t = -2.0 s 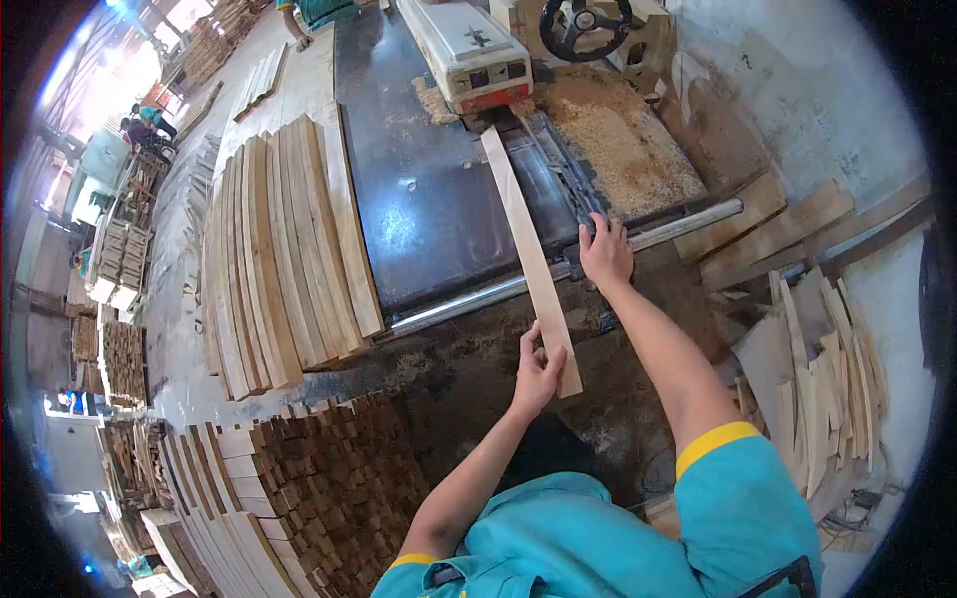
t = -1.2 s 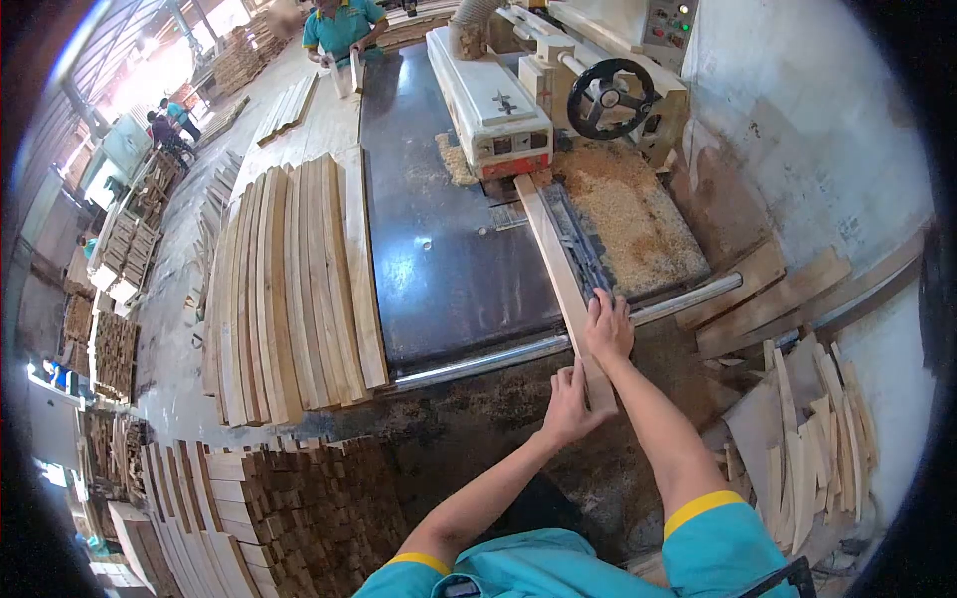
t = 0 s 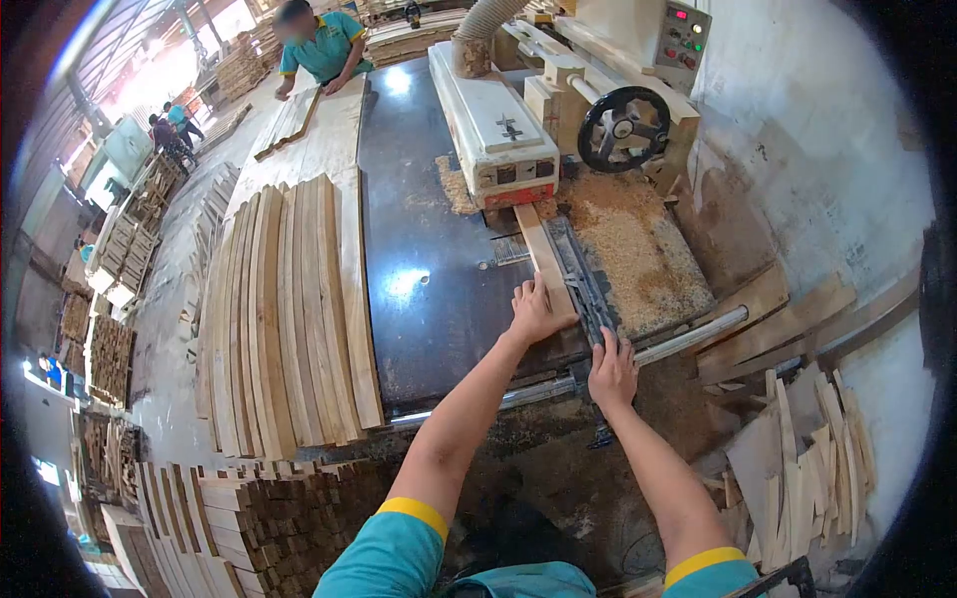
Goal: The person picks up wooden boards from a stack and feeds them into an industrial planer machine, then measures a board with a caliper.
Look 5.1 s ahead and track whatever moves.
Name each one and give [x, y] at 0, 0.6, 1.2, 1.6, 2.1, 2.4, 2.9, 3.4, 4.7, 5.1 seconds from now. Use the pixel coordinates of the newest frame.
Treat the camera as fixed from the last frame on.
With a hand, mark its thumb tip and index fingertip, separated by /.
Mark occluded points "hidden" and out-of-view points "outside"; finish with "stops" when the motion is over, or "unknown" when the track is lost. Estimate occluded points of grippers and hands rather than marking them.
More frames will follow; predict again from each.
light wooden board: [544, 262] outside stops
left hand: [575, 321]/[538, 272] [461, 561]/[457, 553] [456, 487]/[464, 482] [314, 187]/[301, 189] [342, 213]/[329, 220] [349, 258]/[331, 249] [354, 257]/[338, 248] [357, 257]/[340, 245] [391, 203]/[383, 202] [354, 257]/[353, 241]

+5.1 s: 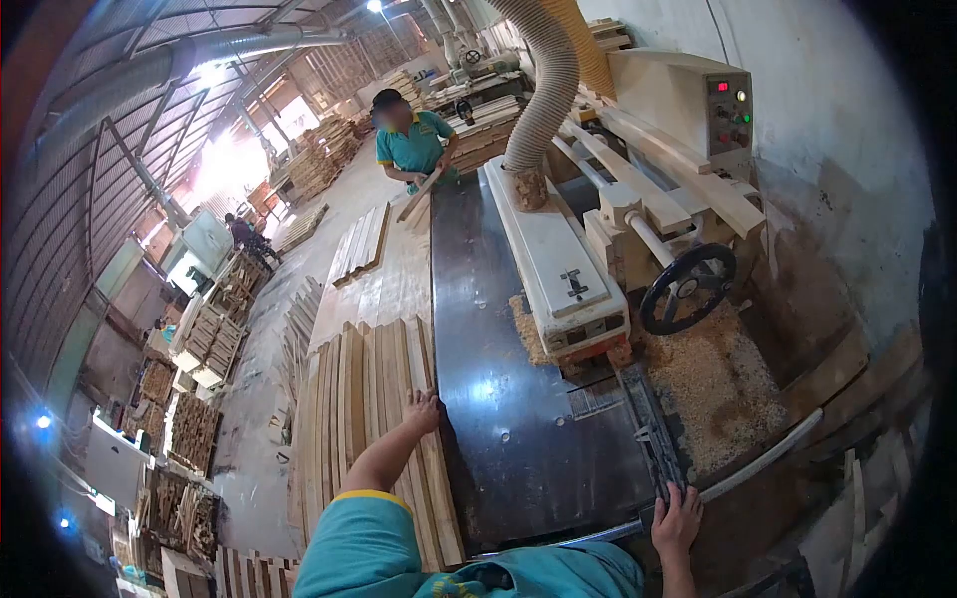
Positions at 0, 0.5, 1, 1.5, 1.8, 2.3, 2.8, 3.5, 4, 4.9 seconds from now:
left hand: [437, 413]/[435, 395] [444, 415]/[418, 394] [474, 419]/[450, 371] [486, 476]/[477, 432] [390, 294]/[366, 282] [506, 435]/[506, 420] [508, 474]/[496, 460] [510, 474]/[499, 461] unknown

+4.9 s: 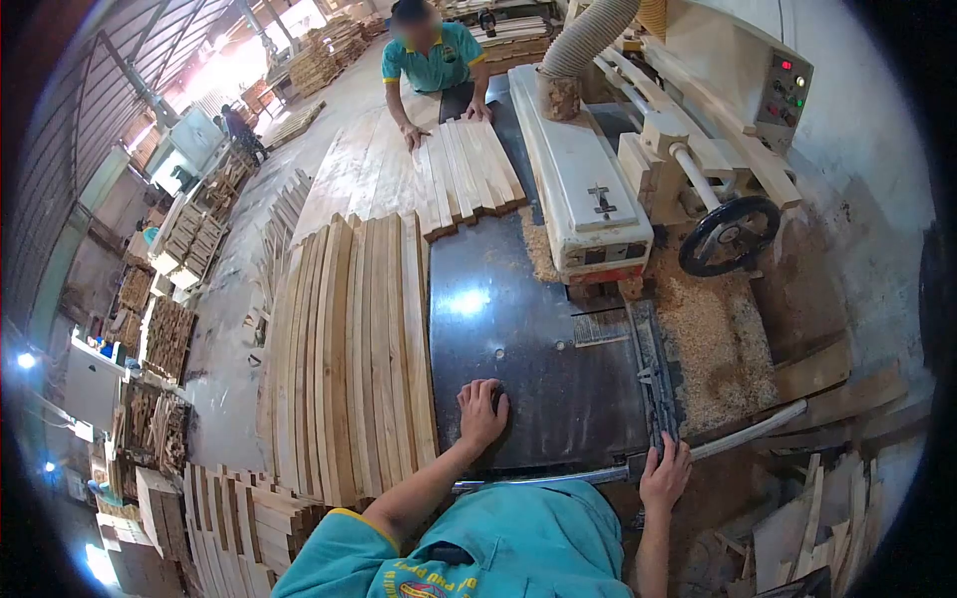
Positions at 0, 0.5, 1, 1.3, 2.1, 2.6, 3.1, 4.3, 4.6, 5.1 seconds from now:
planed pale wooden board: hidden hidden hidden hidden [461, 230] [461, 230] [461, 230] [486, 243] [495, 286] [491, 283]

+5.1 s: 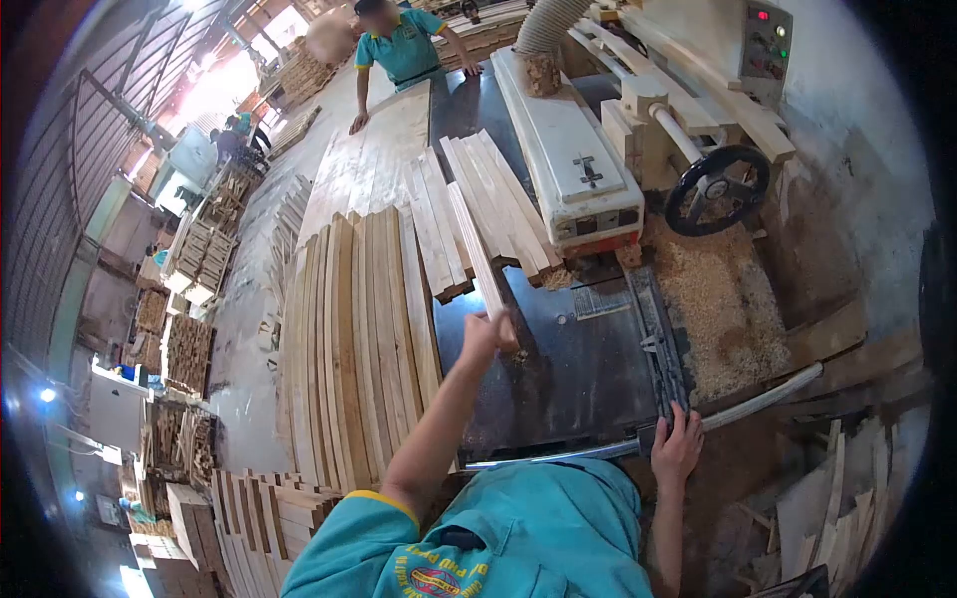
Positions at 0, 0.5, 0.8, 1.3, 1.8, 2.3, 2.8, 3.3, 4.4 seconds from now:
planed pale wooden board: [480, 262] [434, 184] [434, 145] [463, 225] [460, 241] [463, 250] [467, 253] [470, 261] [465, 280]
left hand: [505, 306]/[496, 310] [442, 231]/[469, 230] [423, 201]/[458, 201] [446, 232]/[466, 222] [440, 253]/[463, 242] [450, 267]/[466, 251] [442, 267]/[464, 263] [447, 271]/[468, 273] [451, 295]/[482, 293]

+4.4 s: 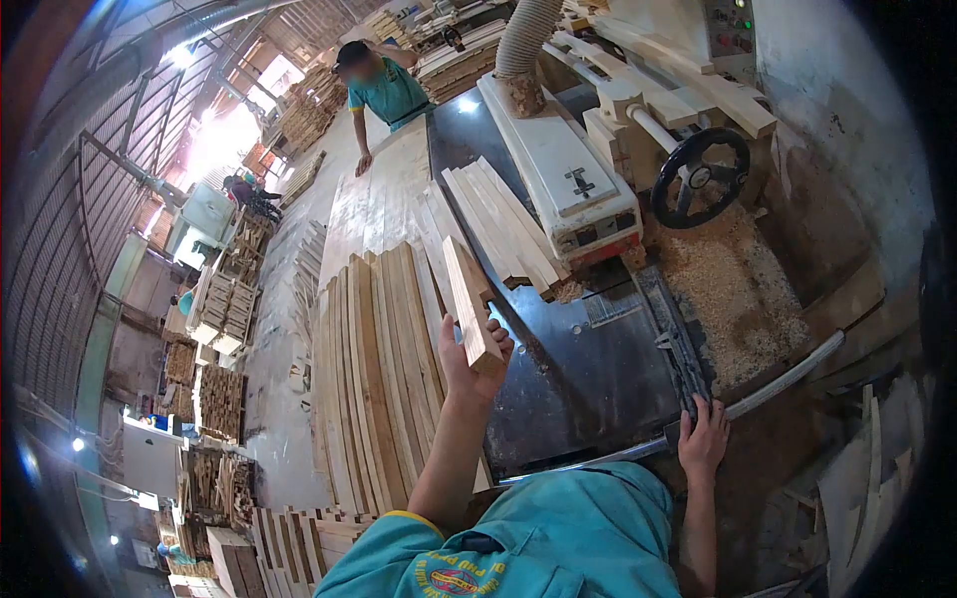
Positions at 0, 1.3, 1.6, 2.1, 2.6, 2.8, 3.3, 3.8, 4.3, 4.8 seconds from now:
planed pale wooden board: [470, 302] [432, 249] [450, 267] [462, 274] [471, 286] [475, 287] [470, 313] [468, 303] [465, 292] [453, 283]
left hand: [461, 318]/[489, 312] [464, 331]/[464, 326] [474, 334]/[478, 334] [488, 342]/[491, 343] [488, 347]/[503, 348] [487, 350]/[506, 348] [475, 344]/[490, 325] [463, 352]/[480, 328] [463, 359]/[478, 328] [457, 368]/[471, 334]

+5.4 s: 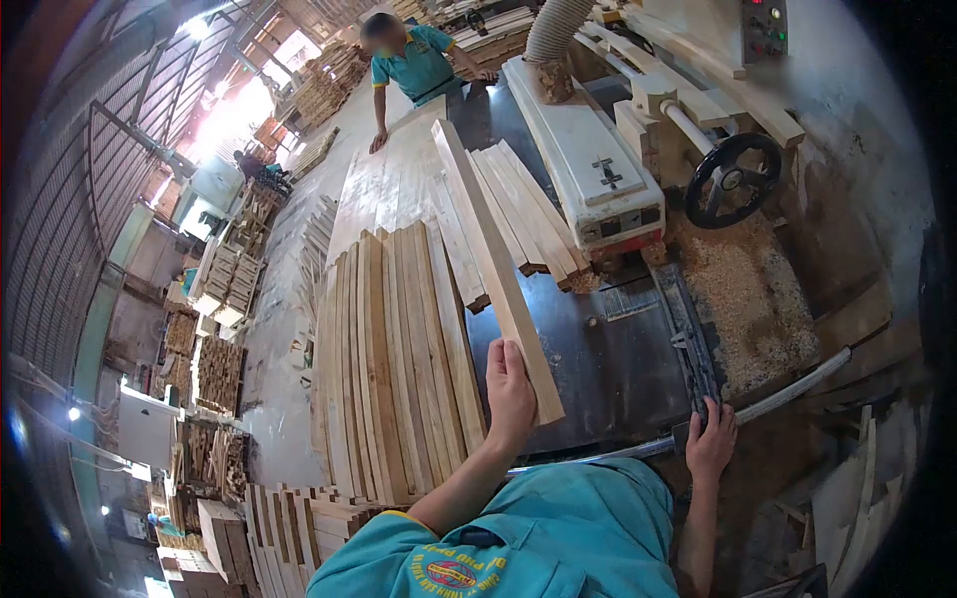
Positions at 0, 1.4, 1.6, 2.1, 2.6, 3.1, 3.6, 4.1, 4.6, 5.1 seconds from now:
planed pale wooden board: [495, 262] [458, 314] [460, 310] [460, 299] [458, 322] [480, 337] [478, 350] [484, 369] [504, 380] [511, 381]
metal caliper: [691, 357] [691, 357] [691, 357] [691, 357] [691, 357] [696, 364] [702, 372] [628, 395] [561, 387] [536, 392]
left hand: [509, 342]/[523, 344] [465, 370]/[482, 374] [467, 369]/[477, 374] [464, 354]/[474, 356] [459, 361]/[480, 364] [478, 373]/[501, 373] [473, 385]/[499, 389] [468, 408]/[494, 412] [481, 415]/[512, 426] [485, 422]/[527, 439]
right hand: [698, 413]/[711, 399] [509, 236]/[513, 215] [516, 226]/[525, 204] [497, 234]/[511, 212] [605, 335]/[609, 323] [700, 380]/[706, 377] [718, 396]/[726, 397] [623, 404]/[644, 401] [585, 401]/[586, 377] [562, 402]/[566, 378]

